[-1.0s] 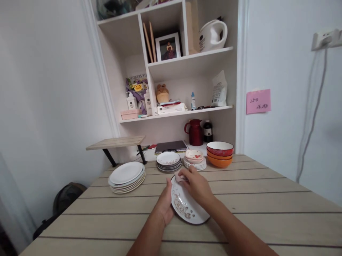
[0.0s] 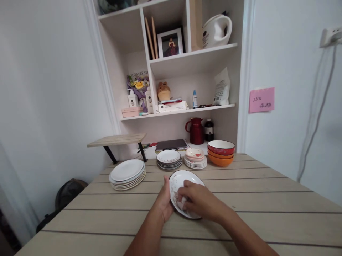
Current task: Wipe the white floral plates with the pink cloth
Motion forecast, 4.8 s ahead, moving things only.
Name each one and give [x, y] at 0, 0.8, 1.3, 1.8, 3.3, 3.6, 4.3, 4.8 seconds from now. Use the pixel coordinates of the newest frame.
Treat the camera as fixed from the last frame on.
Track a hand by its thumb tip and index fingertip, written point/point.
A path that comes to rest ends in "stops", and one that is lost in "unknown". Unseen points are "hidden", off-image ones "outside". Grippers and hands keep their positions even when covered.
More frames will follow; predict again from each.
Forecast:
pink cloth: [183, 204] [188, 186] [186, 184] [175, 186] [179, 183] [192, 184] [186, 181] [178, 188]
right hand: [188, 206]/[181, 203] [193, 187]/[184, 187] [195, 188]/[184, 184] [184, 188]/[174, 184] [189, 187]/[179, 184] [200, 186]/[194, 185] [195, 186]/[186, 184] [187, 189]/[178, 187]

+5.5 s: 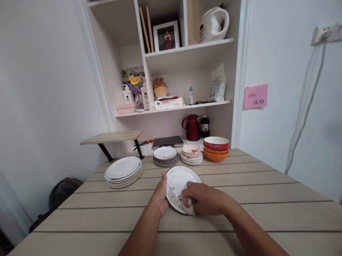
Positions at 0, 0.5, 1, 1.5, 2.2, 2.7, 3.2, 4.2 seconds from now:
pink cloth: [189, 206] [179, 168] [182, 198] [181, 168] [175, 194] [174, 200] [171, 190] [177, 172]
right hand: [197, 207]/[188, 208] [186, 171]/[180, 169] [190, 199]/[181, 199] [186, 172]/[179, 169] [180, 196]/[171, 194] [182, 212]/[171, 198] [177, 193]/[169, 189] [185, 177]/[177, 174]

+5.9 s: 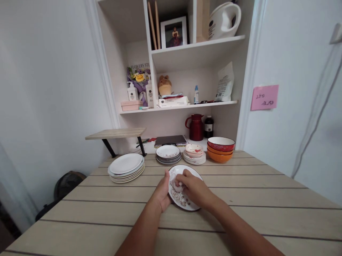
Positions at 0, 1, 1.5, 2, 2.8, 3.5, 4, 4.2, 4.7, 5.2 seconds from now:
white floral plate: [186, 188] [188, 190] [187, 190] [186, 189] [187, 189] [182, 188] [176, 190] [177, 189] [177, 185] [178, 182]
pink cloth: [178, 185] [181, 170] [191, 196] [178, 172] [179, 173] [176, 177] [171, 177] [172, 176] [177, 176] [179, 177]
left hand: [170, 171]/[183, 174] [170, 170]/[183, 172] [169, 171]/[182, 172] [169, 171]/[181, 173] [168, 170]/[183, 173] [174, 177]/[176, 173] [169, 179]/[170, 174] [170, 177]/[166, 167] [168, 176]/[173, 163] [182, 188]/[178, 172]
right hand: [187, 189]/[179, 187] [189, 174]/[182, 172] [202, 197]/[194, 201] [185, 175]/[178, 174] [187, 178]/[179, 176] [191, 167]/[191, 163] [183, 179]/[175, 179] [183, 177]/[177, 178] [183, 173]/[178, 175] [186, 172]/[181, 173]

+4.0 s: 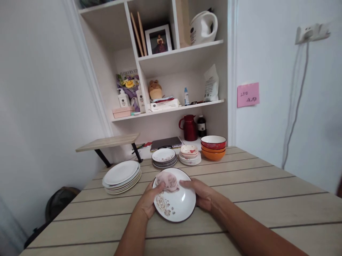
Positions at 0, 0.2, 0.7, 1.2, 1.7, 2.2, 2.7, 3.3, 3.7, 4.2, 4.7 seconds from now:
white floral plate: [174, 195] [175, 193] [175, 189] [176, 186] [175, 188] [176, 184] [175, 186] [174, 189] [174, 191] [171, 194] [182, 181]
pink cloth: [168, 181] [169, 180] [173, 179] [176, 180] [175, 184] [182, 191] [179, 185] [187, 189] [167, 178] [161, 176] [149, 176]
left hand: [166, 184]/[167, 178] [167, 182]/[162, 172] [165, 181]/[168, 167] [180, 191]/[174, 175] [177, 187]/[173, 175] [177, 198]/[185, 185] [179, 191]/[182, 182] [186, 193]/[189, 182] [167, 181]/[165, 172] [161, 177]/[157, 170] [149, 172]/[146, 169]
right hand: [180, 182]/[172, 183] [180, 180]/[174, 182] [180, 176]/[175, 179] [183, 175]/[178, 176] [183, 172]/[177, 176] [185, 171]/[177, 175] [184, 171]/[178, 175] [183, 171]/[176, 178] [181, 172]/[174, 179] [178, 175]/[171, 180] [188, 168]/[186, 168]

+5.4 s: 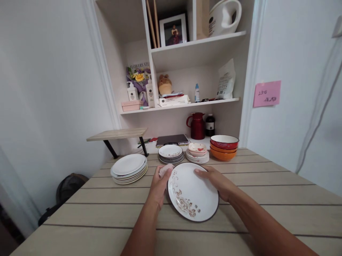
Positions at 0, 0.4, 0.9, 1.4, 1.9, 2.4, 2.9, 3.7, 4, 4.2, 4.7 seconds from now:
white floral plate: [193, 192] [192, 190] [191, 186] [189, 180] [189, 177] [194, 186] [191, 182] [192, 188] [192, 181] [192, 178] [195, 166]
pink cloth: [166, 170] [166, 171] [165, 172] [164, 173] [162, 171] [169, 170] [174, 173] [167, 169] [165, 169] [165, 171] [169, 173]
left hand: [172, 170]/[169, 167] [175, 172]/[170, 167] [175, 170]/[169, 168] [174, 170]/[168, 168] [172, 167]/[168, 165] [180, 171]/[174, 168] [181, 173]/[178, 169] [179, 168]/[171, 166] [176, 168]/[170, 166] [177, 169]/[170, 166] [179, 168]/[172, 166]
right hand: [194, 172]/[190, 168] [194, 170]/[189, 165] [195, 169]/[191, 164] [197, 165]/[194, 162] [197, 167]/[193, 157] [199, 175]/[192, 161] [196, 176]/[191, 164] [194, 166]/[191, 167] [199, 160]/[195, 159] [202, 158]/[198, 156] [208, 156]/[206, 152]

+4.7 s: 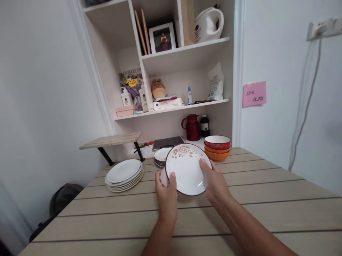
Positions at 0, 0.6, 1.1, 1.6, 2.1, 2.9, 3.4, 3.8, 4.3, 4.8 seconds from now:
white floral plate: [189, 169] [182, 170] [187, 181] [184, 172] [181, 167] [183, 174] [187, 162] [193, 164] [178, 184] [176, 184]
pink cloth: [164, 177] [158, 175] [176, 182] [157, 177] [157, 180] [160, 177] [169, 182] [154, 174] [173, 177] [180, 184]
left hand: [173, 172]/[166, 170] [164, 172]/[160, 167] [176, 184]/[181, 176] [167, 172]/[164, 172] [167, 173]/[163, 169] [166, 176]/[163, 171] [181, 180]/[180, 175] [157, 172]/[153, 168] [177, 182]/[171, 167] [180, 191]/[183, 176]
right hand: [200, 158]/[200, 154] [193, 165]/[193, 153] [189, 179]/[188, 180] [195, 160]/[191, 156] [192, 166]/[191, 152] [190, 173]/[187, 174] [195, 162]/[193, 156] [197, 167]/[199, 164] [188, 173]/[184, 176] [188, 172]/[183, 175]

